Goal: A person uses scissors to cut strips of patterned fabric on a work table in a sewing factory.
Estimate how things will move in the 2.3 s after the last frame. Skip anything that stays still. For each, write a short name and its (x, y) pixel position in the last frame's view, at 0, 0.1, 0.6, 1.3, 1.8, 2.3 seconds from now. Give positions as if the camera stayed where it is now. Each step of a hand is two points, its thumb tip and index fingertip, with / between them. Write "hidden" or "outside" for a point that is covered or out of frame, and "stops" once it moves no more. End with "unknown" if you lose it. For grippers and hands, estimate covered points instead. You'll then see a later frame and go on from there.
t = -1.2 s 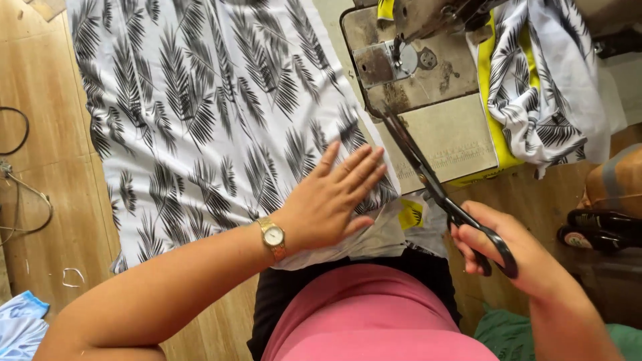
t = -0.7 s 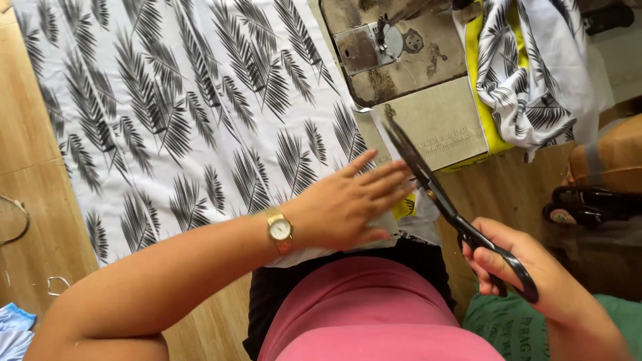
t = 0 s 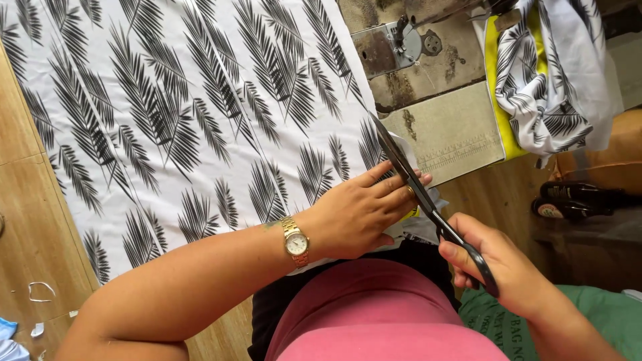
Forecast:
large black scissors: (429, 206) (427, 203) (415, 185) (412, 185) (409, 197) (416, 186)
white fabric sheet with black palm leaf print: (196, 122) (198, 124) (198, 124) (198, 124) (208, 140) (207, 127)
left hand: (394, 246)/(425, 195) (394, 246)/(425, 195) (392, 246)/(427, 194) (291, 65)/(283, 24) (198, 79)/(140, 30) (390, 247)/(406, 174)
right hand: (441, 245)/(452, 256) (436, 242)/(448, 253) (425, 222)/(439, 236) (423, 215)/(437, 231) (425, 234)/(432, 241) (431, 217)/(444, 231)

